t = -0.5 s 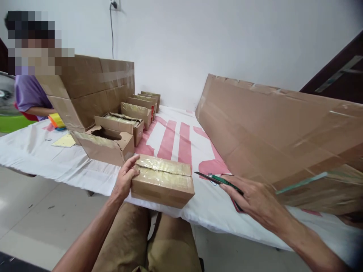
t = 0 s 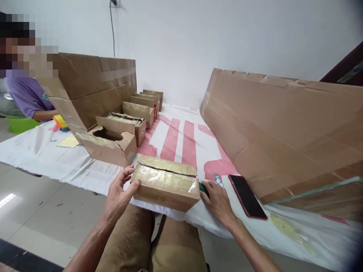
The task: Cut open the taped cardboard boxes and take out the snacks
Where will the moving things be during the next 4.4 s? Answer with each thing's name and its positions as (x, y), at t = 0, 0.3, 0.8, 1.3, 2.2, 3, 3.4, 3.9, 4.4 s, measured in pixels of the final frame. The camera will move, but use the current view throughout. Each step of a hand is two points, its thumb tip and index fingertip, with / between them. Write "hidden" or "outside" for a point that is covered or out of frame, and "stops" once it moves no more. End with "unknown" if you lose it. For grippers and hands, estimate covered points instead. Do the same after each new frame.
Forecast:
small taped cardboard box: (166, 184) (167, 184) (165, 183) (166, 183) (168, 167) (165, 167) (164, 166) stops
yellow snack box: hidden (166, 178) (166, 178) (166, 178) (167, 163) (163, 166) (162, 166) stops
small open cardboard box: (108, 144) (108, 144) (108, 144) (108, 144) (108, 144) (116, 139) (116, 135) (116, 132) (116, 132)
left hand: (140, 178)/(135, 170) (137, 182)/(132, 183) (137, 187)/(131, 190) (132, 193)/(134, 186) (132, 180)/(125, 166) (126, 154)/(110, 146) unknown
right hand: (203, 188)/(202, 184) (206, 181)/(202, 167) (189, 156)/(189, 155) (186, 169)/(185, 164) (189, 156)/(189, 149) (189, 171)/(184, 164) (189, 170)/(183, 163) (189, 171)/(184, 165) (186, 172)/(182, 166)

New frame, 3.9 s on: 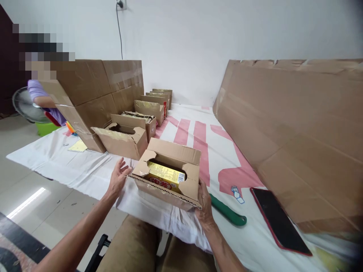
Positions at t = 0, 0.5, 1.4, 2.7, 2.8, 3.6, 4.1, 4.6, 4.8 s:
yellow snack box: (166, 176) (163, 176) (155, 172) (137, 194) (146, 167) (41, 196) (105, 158) (119, 151) (116, 151)
left hand: (131, 165)/(123, 156) (121, 175)/(131, 178) (134, 187)/(139, 168) (94, 192)/(110, 157) (86, 182)/(106, 146) (26, 210)/(47, 183) (93, 164)/(98, 156) (111, 156)/(112, 150) (108, 156)/(107, 148)
right hand: (198, 183)/(193, 174) (195, 184)/(191, 175) (169, 178)/(168, 172) (213, 199)/(207, 153) (232, 185)/(226, 142) (82, 202)/(87, 171) (117, 174)/(123, 157) (124, 169)/(130, 156) (122, 172)/(128, 159)

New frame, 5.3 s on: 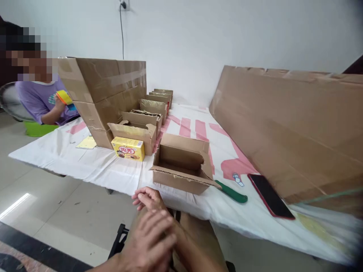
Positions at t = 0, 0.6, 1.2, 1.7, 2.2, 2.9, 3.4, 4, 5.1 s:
small taped cardboard box: (180, 165) (180, 165) (180, 165) (180, 165) (180, 165) (185, 163) (155, 169) (123, 159) (124, 163)
left hand: (166, 251)/(174, 235) (192, 265)/(206, 236) outside/(214, 252) outside/(213, 242) outside/(213, 242) (170, 170)/(159, 151) (131, 177)/(121, 161) (95, 167)/(94, 158) (100, 162)/(90, 157)
right hand: (137, 193)/(134, 194) (165, 179)/(161, 181) (169, 179)/(165, 179) (169, 179)/(164, 179) (168, 180)/(163, 181) (208, 186)/(214, 165) (173, 191)/(185, 169) (141, 176)/(147, 157) (143, 152)/(150, 142)

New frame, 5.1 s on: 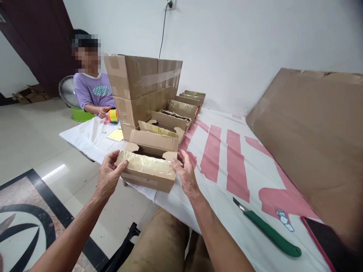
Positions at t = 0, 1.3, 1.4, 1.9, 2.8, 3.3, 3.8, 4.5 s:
small taped cardboard box: (149, 165) (145, 160) (144, 158) (145, 157) (145, 157) (147, 153) (148, 150) (145, 154)
left hand: (128, 159)/(119, 151) (124, 147)/(121, 145) (124, 150)/(117, 146) (144, 174)/(128, 158) (144, 172)/(126, 158) (152, 173)/(135, 155) (152, 170)/(135, 153) (147, 174)/(131, 160)
right hand: (171, 159)/(178, 149) (157, 176)/(168, 148) (158, 176)/(169, 148) (166, 176)/(177, 153) (174, 174)/(179, 162) (165, 184)/(170, 163) (166, 184)/(171, 161) (168, 185)/(168, 165)

